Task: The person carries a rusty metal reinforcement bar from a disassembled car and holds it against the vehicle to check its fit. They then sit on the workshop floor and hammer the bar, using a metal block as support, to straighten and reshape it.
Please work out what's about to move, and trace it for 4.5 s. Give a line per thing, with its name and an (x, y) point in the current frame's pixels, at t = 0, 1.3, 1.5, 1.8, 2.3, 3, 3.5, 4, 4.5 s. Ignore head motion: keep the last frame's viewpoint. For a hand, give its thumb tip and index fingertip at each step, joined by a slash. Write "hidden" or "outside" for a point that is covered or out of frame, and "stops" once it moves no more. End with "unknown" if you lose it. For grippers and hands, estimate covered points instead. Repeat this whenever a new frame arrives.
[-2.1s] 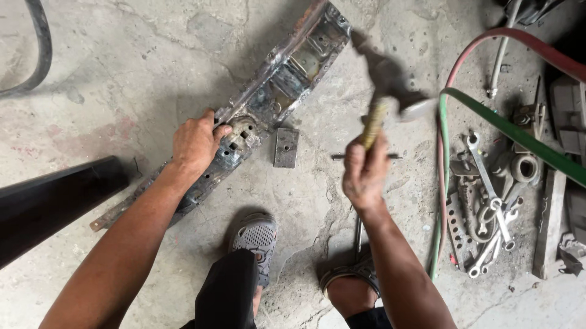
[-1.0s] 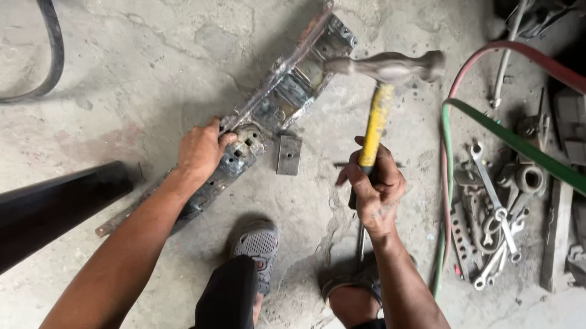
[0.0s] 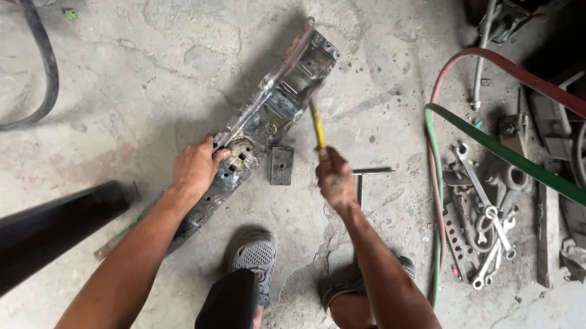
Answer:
yellow-handled hammer: (319, 130) (337, 98) (335, 109) (349, 127) (366, 103) (360, 85) (355, 107) (356, 82) (361, 123)
right hand: (319, 157)/(311, 154) (348, 124)/(352, 118) (347, 127)/(352, 123) (359, 136)/(362, 131) (368, 131)/(366, 135) (361, 111)/(361, 119) (360, 116)/(360, 123) (358, 104)/(357, 114) (361, 143)/(361, 152)

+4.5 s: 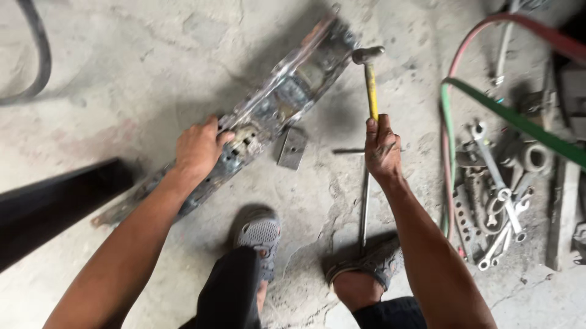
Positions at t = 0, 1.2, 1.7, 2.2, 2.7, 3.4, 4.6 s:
rusty metal reinforcement bar: (243, 142) (309, 28) (321, 6) outside outside (325, 1) (322, 25)
yellow-handled hammer: (372, 99) (347, 180) (348, 180) (349, 98) (346, 65) (351, 101) (374, 154)
small metal block with a hole: (292, 149) (290, 171) (291, 213) stops
left hand: (233, 136)/(215, 131) (257, 108)/(250, 106) (297, 136)/(283, 124) (286, 122)/(275, 113) (293, 129)/(276, 110) (305, 132)/(290, 112) (308, 134)/(293, 117)
right hand: (370, 121)/(370, 130) (281, 190)/(289, 158) (337, 209)/(336, 197) (342, 135)/(360, 111) (349, 116)/(364, 88) (353, 143)/(364, 118) (366, 185)/(382, 166)

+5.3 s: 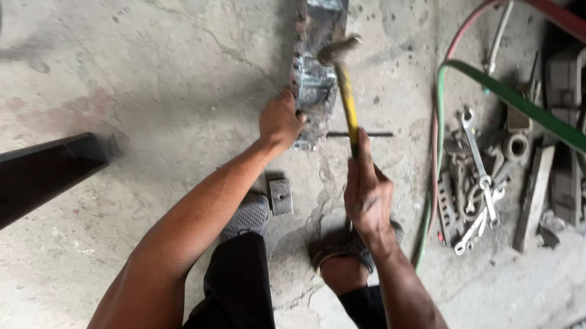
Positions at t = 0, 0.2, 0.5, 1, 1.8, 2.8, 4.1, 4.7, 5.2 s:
rusty metal reinforcement bar: (323, 14) outside outside (322, 7) (325, 8) (325, 28) (331, 42) (331, 19) (328, 49)
yellow-handled hammer: (350, 114) (336, 114) (343, 115) (350, 124) (346, 133) (339, 139) (343, 175) (337, 183) (343, 171)
left hand: (305, 115)/(291, 97) (304, 116)/(291, 93) (303, 115)/(289, 97) (304, 114)/(289, 97) (298, 126)/(287, 115) (301, 127)/(290, 113) (312, 95)/(303, 76) stops
right hand: (350, 152)/(363, 121) (344, 157)/(350, 128) (352, 155)/(359, 127) (355, 158)/(368, 130) (350, 170)/(361, 150) (343, 174)/(352, 158) (348, 206)/(358, 191) (344, 209)/(353, 195) (346, 201)/(356, 184)

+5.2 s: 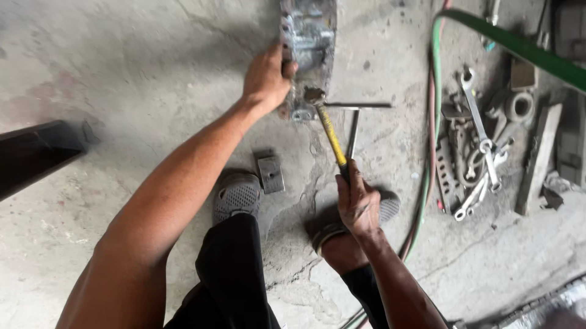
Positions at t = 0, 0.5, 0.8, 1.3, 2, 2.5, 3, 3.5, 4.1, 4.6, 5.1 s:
rusty metal reinforcement bar: (309, 9) outside outside outside outside outside (122, 137) (304, 292) (285, 251) hidden hidden
yellow-handled hammer: (335, 144) (316, 141) (332, 102) (344, 35) (323, 60) (340, 156) (351, 215) outside stops
left hand: (296, 61)/(287, 44) (269, 68)/(259, 56) (264, 89)/(254, 72) (265, 89)/(256, 76) (267, 92)/(255, 73) (252, 111)/(240, 96) (98, 251)/(151, 229) outside (251, 276)/(274, 268) outside outside
right hand: (339, 175)/(349, 157) (329, 174)/(336, 155) (330, 132)/(343, 112) (340, 81)/(348, 65) (327, 98)/(342, 72) (331, 192)/(337, 177) (322, 232)/(330, 203) (304, 311)/(296, 255) (305, 307)/(304, 262) outside outside

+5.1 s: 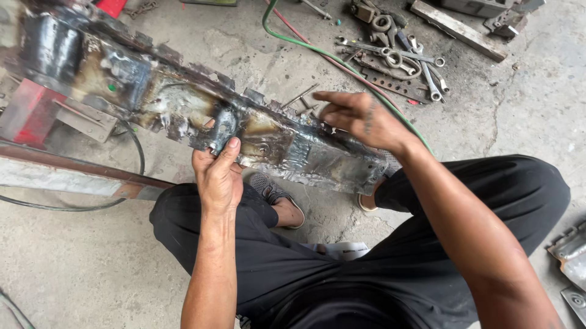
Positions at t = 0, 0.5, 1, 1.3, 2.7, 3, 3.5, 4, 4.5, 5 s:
rusty metal reinforcement bar: (179, 105) (171, 95) (173, 101) (179, 104) (239, 115) (235, 117) (229, 115) (222, 113) (224, 112) (249, 111)
left hand: (235, 141)/(221, 118) (216, 131)/(201, 111) (219, 132)/(204, 115) (229, 132)/(215, 115) (280, 136)/(268, 118) (281, 137)/(272, 122) (280, 139)/(269, 125) (273, 140)/(262, 125) (280, 145)/(273, 126) (287, 141)/(288, 135)
right hand: (335, 122)/(315, 98) (369, 141)/(364, 111) (370, 141)/(366, 111) (372, 133)/(369, 109) (422, 106)/(421, 85) (416, 112)/(415, 89) (402, 119)/(403, 94) (387, 126)/(387, 102) (304, 111)/(301, 96) (312, 101)/(307, 99)

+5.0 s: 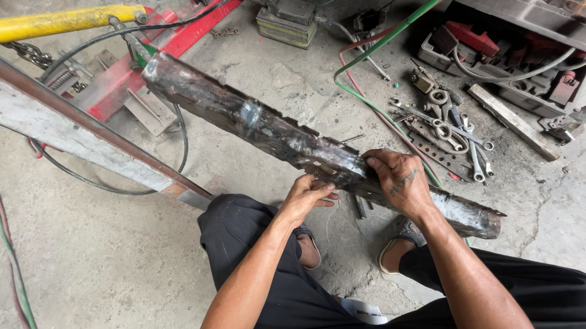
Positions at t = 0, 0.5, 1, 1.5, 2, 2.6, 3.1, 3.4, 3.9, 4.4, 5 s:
rusty metal reinforcement bar: (307, 151) (293, 148) (287, 149) (297, 150) (412, 142) (287, 104) (319, 148) (318, 149) (319, 154) (321, 156) (330, 152)
small metal block with a hole: (316, 197) (316, 197) (316, 197) (316, 197) (316, 197) (313, 189) (311, 185) (310, 193) (318, 202) (321, 230) (316, 204)
left hand: (331, 187)/(333, 180) (299, 167)/(316, 162) (287, 165)/(307, 160) (305, 164)/(315, 161) (326, 168)/(319, 151) (313, 151)/(314, 154) (321, 173)/(314, 173) (325, 193)/(305, 183) (316, 187)/(302, 184) (316, 224)/(317, 206) (312, 190)/(310, 191)
right hand: (371, 160)/(366, 156) (367, 163)/(359, 158) (359, 168)/(350, 157) (364, 167)/(358, 157) (377, 150)/(369, 143) (325, 236)/(346, 192) (352, 239)/(348, 206) (349, 242)/(347, 212) (345, 233)/(342, 203) (351, 227)/(349, 208) (352, 216)/(352, 202)

